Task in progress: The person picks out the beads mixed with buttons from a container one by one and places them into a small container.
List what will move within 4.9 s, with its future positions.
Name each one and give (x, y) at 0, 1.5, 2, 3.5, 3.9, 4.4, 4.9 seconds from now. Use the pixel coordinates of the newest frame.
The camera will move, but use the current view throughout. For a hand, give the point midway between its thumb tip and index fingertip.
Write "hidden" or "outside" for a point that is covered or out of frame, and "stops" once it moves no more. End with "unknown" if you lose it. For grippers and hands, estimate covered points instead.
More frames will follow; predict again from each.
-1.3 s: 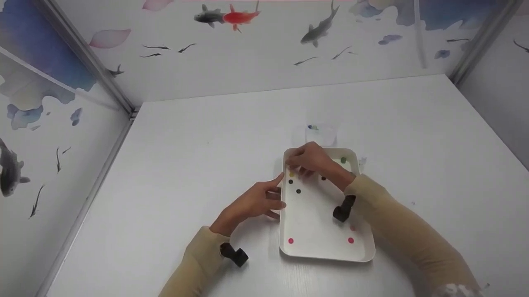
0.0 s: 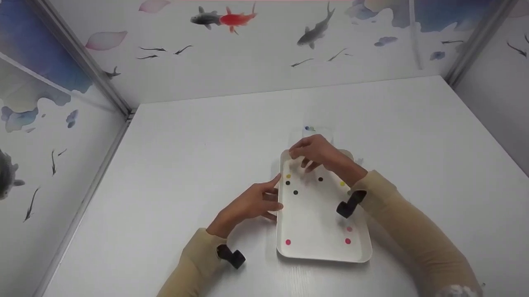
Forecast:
pale translucent bead: (291, 155) (312, 126) (317, 120) (321, 121) (324, 132) (327, 142) (327, 142)
right hand: (294, 155) (314, 125) (320, 120) (324, 122) (328, 135) (348, 156) (352, 168)

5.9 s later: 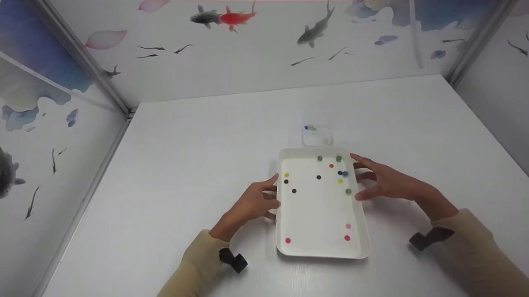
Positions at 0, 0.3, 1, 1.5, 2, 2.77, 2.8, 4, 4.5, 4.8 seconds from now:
left hand: (285, 189) (285, 189) (280, 179) (299, 167) (312, 163) (320, 159) stops

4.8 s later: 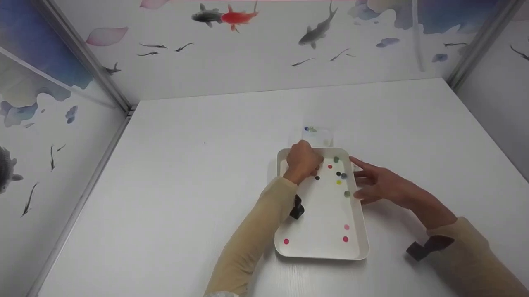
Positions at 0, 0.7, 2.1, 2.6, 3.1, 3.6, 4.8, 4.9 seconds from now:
green glass bead: (321, 159) (322, 160) (321, 129) (320, 126) (320, 128) (320, 128) (329, 143) (329, 143)
left hand: (320, 158) (324, 162) (324, 128) (322, 126) (321, 128) (323, 128) (337, 155) (336, 156)

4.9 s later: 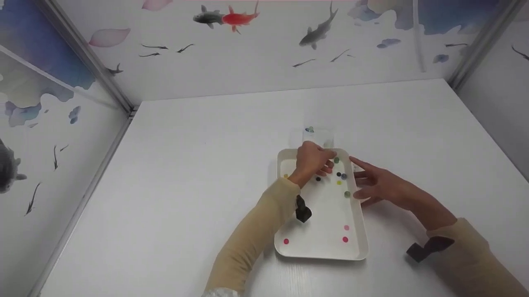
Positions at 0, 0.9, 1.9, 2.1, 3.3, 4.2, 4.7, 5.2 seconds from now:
green glass bead: (336, 160) (338, 160) (339, 161) (339, 161) (332, 147) (325, 125) (320, 122) (317, 123)
left hand: (336, 156) (341, 161) (341, 163) (341, 163) (334, 148) (328, 127) (322, 124) (319, 124)

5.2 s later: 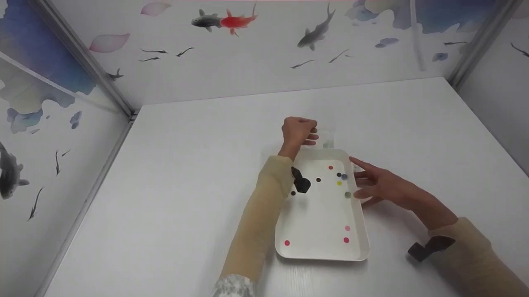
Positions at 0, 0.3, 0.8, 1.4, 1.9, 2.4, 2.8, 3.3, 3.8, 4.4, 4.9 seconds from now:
green glass bead: (316, 124) (316, 125) (324, 145) stops
left hand: (318, 124) (319, 125) (319, 126) (335, 137) (340, 150) (344, 166) (346, 172) (348, 174) (347, 179) (347, 177) (345, 169)

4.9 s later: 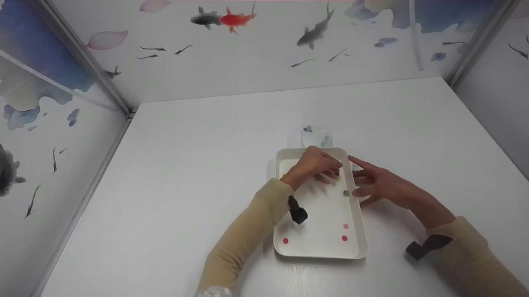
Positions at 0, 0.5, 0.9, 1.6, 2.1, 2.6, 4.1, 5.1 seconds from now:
blue glass bead: (341, 166) (336, 156) (332, 144) (327, 125) (317, 122) (318, 122) (324, 130) (324, 130)
left hand: (343, 167) (339, 155) (335, 144) (330, 125) (319, 121) (321, 121) (343, 153) (348, 184)

